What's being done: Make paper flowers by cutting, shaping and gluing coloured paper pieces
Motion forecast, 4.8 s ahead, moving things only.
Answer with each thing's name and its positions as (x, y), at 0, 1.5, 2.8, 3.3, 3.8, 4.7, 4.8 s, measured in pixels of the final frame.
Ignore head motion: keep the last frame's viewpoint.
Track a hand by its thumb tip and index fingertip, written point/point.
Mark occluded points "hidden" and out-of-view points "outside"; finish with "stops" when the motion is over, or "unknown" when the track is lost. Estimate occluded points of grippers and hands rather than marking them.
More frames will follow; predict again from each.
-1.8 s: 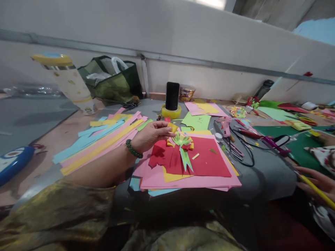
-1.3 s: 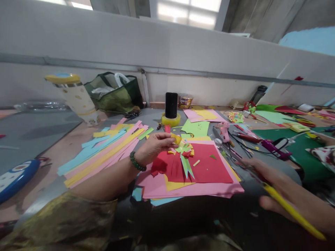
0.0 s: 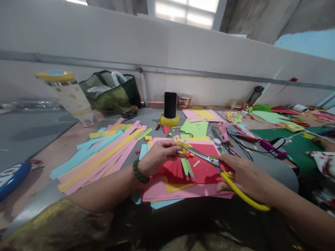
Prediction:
yellow and red handled scissors: (222, 172) (274, 171) (251, 155) stops
pink hot glue gun: (222, 130) (222, 130) (222, 123) (205, 127) (213, 118) (214, 132) (216, 130)
multicoloured paper flower with ribbon tails: (183, 153) (183, 153) (183, 153) (181, 145) (182, 147) (174, 155) (174, 155)
small yellow paper piece: (182, 144) (176, 143) hidden hidden hidden hidden (145, 164)
left hand: (187, 149)/(181, 149) (181, 145)/(178, 141) (172, 174)/(176, 179) (170, 160)/(172, 165) (175, 148)/(172, 150) (175, 176)/(176, 185) (175, 209)/(181, 222)
right hand: (211, 183)/(212, 164) (268, 165)/(275, 170) (220, 125)/(223, 129) (202, 143)/(199, 142) (204, 133)/(202, 130) (201, 146)/(195, 142) (202, 145)/(196, 140)

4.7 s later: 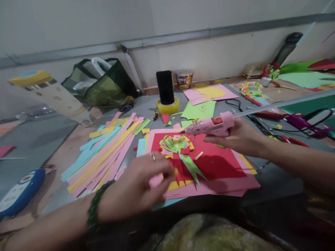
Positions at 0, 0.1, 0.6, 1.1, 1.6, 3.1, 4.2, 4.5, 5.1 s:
pink hot glue gun: (212, 125) (214, 123) (200, 142) (192, 141) (192, 145) (250, 96) (238, 112) stops
small yellow paper piece: hidden (143, 161) (143, 161) (143, 161) (143, 161) (143, 161) (142, 160) (167, 155) (172, 154)
left hand: (170, 178)/(171, 189) (169, 220)/(176, 234) (184, 200)/(179, 177) (186, 200)/(179, 177) (185, 200)/(179, 178) (182, 196)/(180, 173) (144, 162)/(142, 161) (164, 157)/(163, 158) (173, 156)/(171, 156)
right hand: (201, 139)/(194, 133) (202, 137)/(195, 131) (193, 154)/(189, 151) (187, 151)/(191, 152) (190, 153)/(187, 152) (228, 108)/(225, 108) (236, 131)/(238, 127) (190, 151)/(189, 153) (184, 150)/(179, 154)

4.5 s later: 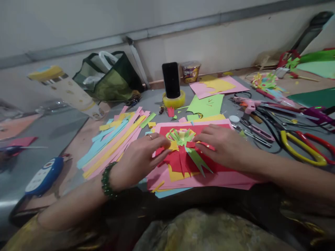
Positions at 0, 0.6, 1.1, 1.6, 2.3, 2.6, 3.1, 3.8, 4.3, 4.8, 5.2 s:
multicoloured paper flower with ribbon tails: (181, 139) (180, 138) (178, 138) (178, 138) (177, 137) (177, 137) (177, 137) (180, 136) (182, 134) (182, 104) (177, 108)
small yellow paper piece: (173, 146) (178, 147) (178, 148) (174, 148) (176, 147) (176, 146) (175, 146) (176, 144) (179, 142) hidden hidden
left hand: (170, 148)/(169, 150) (178, 148)/(177, 148) (180, 149)/(177, 149) (178, 151)/(175, 143) (174, 148)/(171, 145) (176, 147)/(171, 144) (177, 149)/(172, 145) (176, 152)/(173, 140) (174, 134)/(169, 128) (183, 119)/(184, 114) (173, 116)/(172, 115)
right hand: (196, 143)/(195, 146) (189, 143)/(184, 147) (186, 149)/(182, 151) (185, 151)/(180, 151) (187, 147)/(182, 145) (187, 148)/(182, 147) (186, 151)/(181, 150) (192, 146)/(181, 146) (192, 133)/(191, 124) (193, 103)/(192, 89) (206, 77)/(187, 96)

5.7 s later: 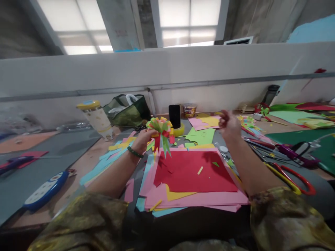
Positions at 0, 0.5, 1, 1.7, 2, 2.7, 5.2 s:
multicoloured paper flower with ribbon tails: (160, 128) (157, 128) (175, 136) (170, 132) (150, 124) (141, 122) (176, 150)
left hand: (158, 133)/(157, 133) (158, 133)/(156, 133) (174, 143)/(176, 140) (170, 138)/(169, 135) (152, 129)/(149, 128) (143, 128)/(141, 125) outside

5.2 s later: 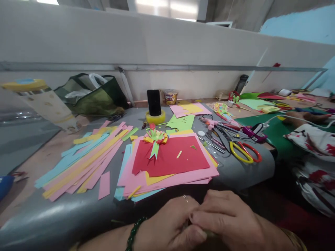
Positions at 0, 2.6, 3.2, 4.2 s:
left hand: (209, 241)/(209, 226) (109, 170)/(109, 174) (172, 193)/(161, 196) (149, 139)/(147, 139)

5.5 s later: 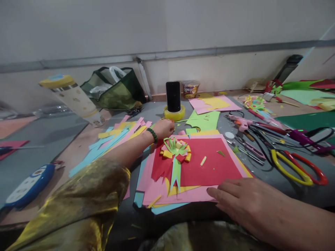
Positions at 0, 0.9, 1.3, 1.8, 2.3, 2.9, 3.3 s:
small green paper piece: hidden (176, 117) (182, 121) (181, 122) (181, 124) (181, 124) (179, 126)
left hand: (171, 129)/(171, 134) (172, 120)/(175, 123) (177, 125)/(179, 122) (179, 125)/(181, 119) (180, 127)/(180, 124) (182, 126)/(181, 131) (183, 124)/(180, 129)
right hand: (219, 199)/(209, 199) (176, 118)/(177, 117) (182, 121)/(185, 113) (182, 121)/(185, 112) (183, 122)/(184, 113) (177, 120)/(184, 112) (175, 121)/(183, 112)

